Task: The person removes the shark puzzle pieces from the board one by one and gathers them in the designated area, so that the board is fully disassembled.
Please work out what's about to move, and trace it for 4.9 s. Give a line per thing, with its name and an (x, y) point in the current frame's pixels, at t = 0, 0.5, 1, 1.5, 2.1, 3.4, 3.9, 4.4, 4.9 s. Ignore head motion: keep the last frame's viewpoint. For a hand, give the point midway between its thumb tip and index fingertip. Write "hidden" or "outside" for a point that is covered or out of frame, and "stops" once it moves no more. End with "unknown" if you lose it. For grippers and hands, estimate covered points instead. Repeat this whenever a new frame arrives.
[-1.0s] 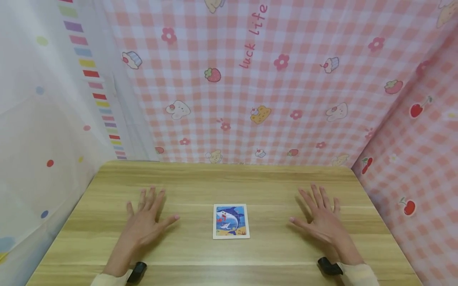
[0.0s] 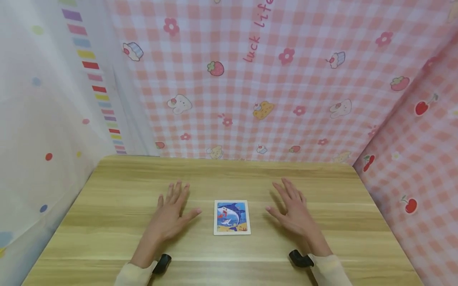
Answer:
light blue corner puzzle piece with shark fin: (240, 207) (240, 207) (240, 207) (240, 207) (241, 206) (242, 206) (244, 205) (256, 201) (270, 196)
left hand: (194, 194) (206, 197) (222, 204) (234, 210) (235, 214) stops
right hand: (267, 193) (256, 195) (246, 198) (241, 204) (240, 205) (241, 204) (244, 202) (256, 197) (270, 191)

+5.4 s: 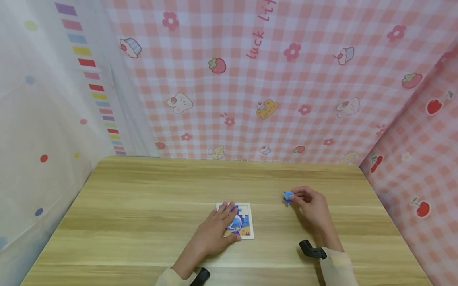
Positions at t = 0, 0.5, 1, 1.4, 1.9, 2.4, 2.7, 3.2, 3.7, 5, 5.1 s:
light blue corner puzzle piece with shark fin: (288, 197) (304, 200) (312, 201) stops
right hand: (287, 192) (302, 193) (310, 194) (310, 195) (310, 194) (294, 189) (282, 191) (267, 194) (253, 199) (235, 206) (235, 206)

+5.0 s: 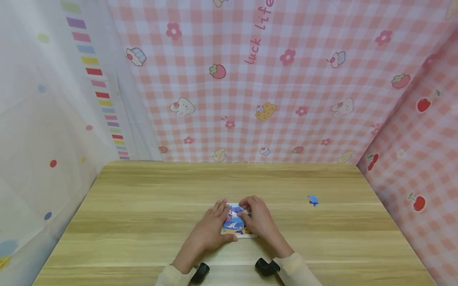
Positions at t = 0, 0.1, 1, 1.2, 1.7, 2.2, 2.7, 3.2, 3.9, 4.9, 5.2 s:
dark blue edge puzzle piece with shark back: (237, 209) (237, 209) (242, 207) (248, 204) (265, 198) (281, 196) (292, 196) (300, 199) stops
right hand: (237, 206) (237, 206) (245, 203) (252, 200) (268, 194) (283, 192) (293, 193) (300, 194) (297, 194) (269, 198) (258, 201)

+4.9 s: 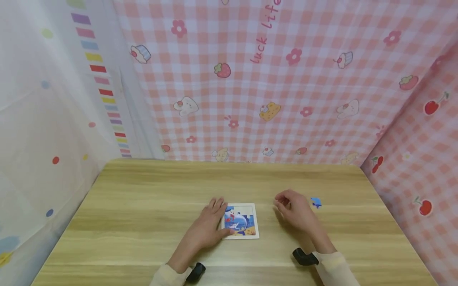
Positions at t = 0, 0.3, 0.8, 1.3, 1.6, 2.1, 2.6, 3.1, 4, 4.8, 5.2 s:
blue and white corner puzzle piece with shark nose: (230, 210) (230, 210) (230, 210) (230, 210) (230, 210) (230, 210) (229, 209) (229, 209) (234, 208) (254, 201) (265, 199)
right hand: (272, 199) (261, 201) (247, 204) (236, 207) (233, 207) (230, 206) (228, 209) (228, 207) (233, 203) (253, 198) (264, 195)

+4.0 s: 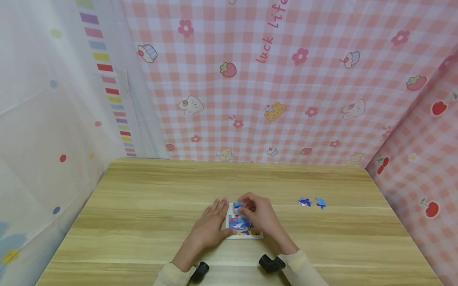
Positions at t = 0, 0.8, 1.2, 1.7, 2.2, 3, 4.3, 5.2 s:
blue and white corner puzzle piece with shark nose: (238, 207) (258, 201) (269, 199) (283, 198) (290, 199) (291, 201) hidden (291, 201)
right hand: (237, 203) (257, 198) (268, 195) (281, 192) (287, 193) (288, 196) (270, 198) (252, 208)

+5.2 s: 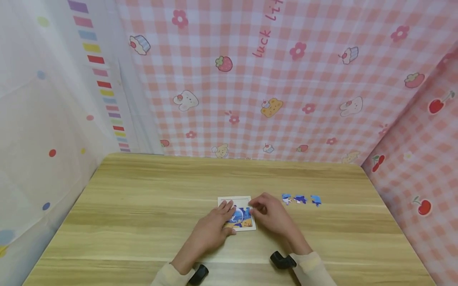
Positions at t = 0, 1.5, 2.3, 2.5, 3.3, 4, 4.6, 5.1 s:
blue edge puzzle piece with shark body: (246, 213) (246, 213) (247, 211) (250, 207) (275, 202) (297, 205) (314, 208) (317, 211)
right hand: (247, 205) (246, 206) (245, 207) (250, 203) (276, 197) (297, 200) (312, 202) (315, 205)

